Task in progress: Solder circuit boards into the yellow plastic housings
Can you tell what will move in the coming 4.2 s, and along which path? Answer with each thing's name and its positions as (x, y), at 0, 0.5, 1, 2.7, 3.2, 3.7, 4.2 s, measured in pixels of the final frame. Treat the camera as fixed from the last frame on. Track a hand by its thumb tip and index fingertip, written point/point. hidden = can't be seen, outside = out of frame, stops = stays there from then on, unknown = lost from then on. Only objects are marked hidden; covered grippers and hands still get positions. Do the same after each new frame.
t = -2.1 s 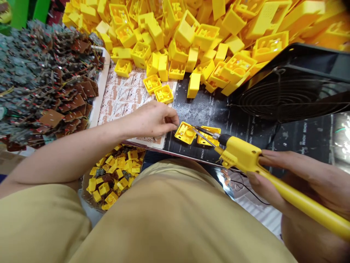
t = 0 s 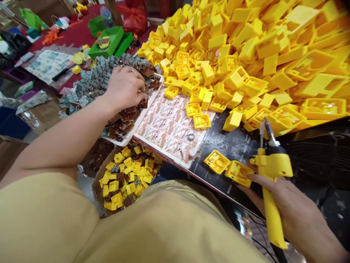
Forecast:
yellow soldering gun: (272, 179) (263, 167) (277, 171) (305, 235) (305, 235) (324, 233) (319, 226)
yellow plastic housing: (240, 173) (229, 164) stops
small wired circuit board: hidden (169, 65) (209, 150) hidden hidden hidden (206, 157)
left hand: (150, 95)/(142, 94) (184, 47)/(166, 59) (209, 142)/(207, 142) (217, 155)/(213, 157) (217, 156)/(215, 157) (219, 154)/(219, 154) (219, 150)/(216, 150)
right hand: (246, 188)/(249, 177) (229, 173)/(236, 163) (232, 176)/(247, 167) (292, 233)/(306, 233) (292, 233)/(312, 244) (298, 234)/(326, 222) (295, 224)/(345, 211)

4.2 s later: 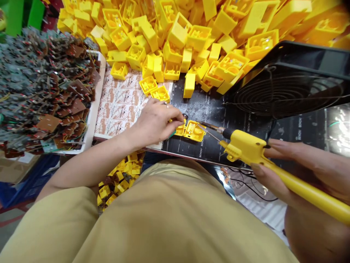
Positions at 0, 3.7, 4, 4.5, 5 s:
yellow soldering gun: (261, 159) hidden (226, 107) (225, 115) (185, 128)
yellow plastic housing: (160, 94) hidden (204, 121) (205, 124) (208, 123)
yellow plastic housing: (148, 85) (176, 136) (182, 138) (182, 138) (175, 133)
small wired circuit board: hidden hidden hidden (87, 47) (63, 53)
left hand: (180, 122)/(179, 124) (184, 148)/(182, 126) (133, 88)/(132, 86) (81, 35)/(86, 51) outside/(43, 23)

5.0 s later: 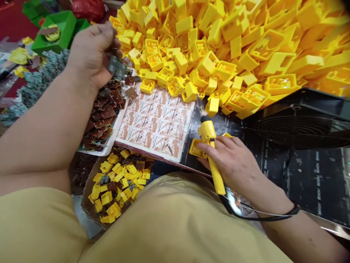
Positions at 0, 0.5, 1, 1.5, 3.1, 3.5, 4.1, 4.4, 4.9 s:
yellow soldering gun: (210, 145) (212, 140) (261, 162) (286, 194) (285, 181) (301, 183) (224, 140) (262, 150) (290, 184)
yellow plastic housing: (226, 137) (226, 137) (226, 137) (226, 137) (226, 137) (226, 137) (229, 142) (230, 145) (232, 146)
yellow plastic housing: (198, 148) (200, 148) (203, 152) (205, 151) (207, 152) (207, 152) (202, 146) (205, 146) (198, 146)
small wired circuit board: (116, 68) hidden hidden hidden (178, 142) (178, 142) hidden hidden hidden
left hand: (123, 17)/(109, 45) (176, 142)/(176, 144) (176, 139)/(174, 141) (192, 143)/(189, 145) (177, 123)/(173, 123) (176, 125)/(174, 126) (197, 137)/(193, 139) (193, 148)/(199, 149) (187, 136)/(184, 136)
right hand: (200, 153)/(198, 147) (198, 155)/(198, 143) (224, 165)/(231, 160) (263, 199)/(287, 178) (263, 190)/(298, 170) (269, 195)/(299, 159) (200, 154)/(206, 144) (219, 162)/(235, 151) (264, 203)/(265, 168)

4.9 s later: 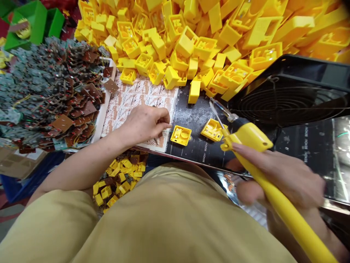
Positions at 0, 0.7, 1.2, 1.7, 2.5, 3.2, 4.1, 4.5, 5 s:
yellow soldering gun: (257, 162) (238, 177) (250, 157) (261, 138) (229, 125) (225, 126) (220, 128) (228, 126) (196, 120)
yellow plastic housing: (214, 131) (214, 131) (214, 131) (214, 131) (204, 137) (208, 139) (200, 139) (203, 138) hidden
yellow plastic housing: hidden hidden hidden hidden hidden (176, 123) (179, 134) stops
left hand: (169, 126)/(167, 126) (167, 136)/(169, 137) (168, 136)/(169, 138) (168, 136)/(168, 136) (168, 119)/(164, 109) (175, 135)/(181, 109) (187, 139)/(184, 111) (93, 85)/(93, 86) unknown
right hand: (234, 184)/(234, 149) (223, 175)/(232, 173) unknown

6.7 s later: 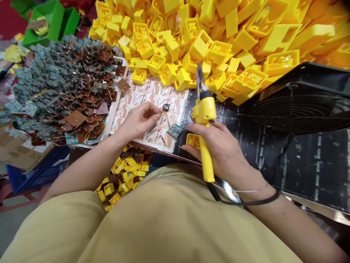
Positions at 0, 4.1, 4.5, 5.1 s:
yellow soldering gun: (205, 123) hidden hidden (216, 106)
yellow plastic housing: hidden (217, 149) (217, 149) (199, 121)
yellow plastic housing: (193, 141) (185, 141) stops
small wired circuit board: (175, 131) hidden (167, 133) (164, 134)
left hand: (161, 116)/(157, 116) (178, 130)/(175, 136) (167, 113)/(168, 115) (170, 123)/(172, 122)

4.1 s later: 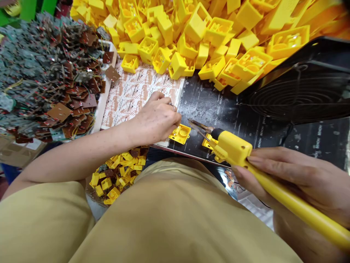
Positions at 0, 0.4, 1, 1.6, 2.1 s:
yellow soldering gun: hidden hidden (213, 94) (232, 111) (244, 127)
yellow plastic housing: (211, 142) (211, 142) (195, 112) (186, 124) (186, 124)
left hand: (173, 122)/(170, 128) (161, 103)/(163, 106) (165, 115)/(166, 114) (170, 122)/(177, 133) (186, 110)/(182, 111)

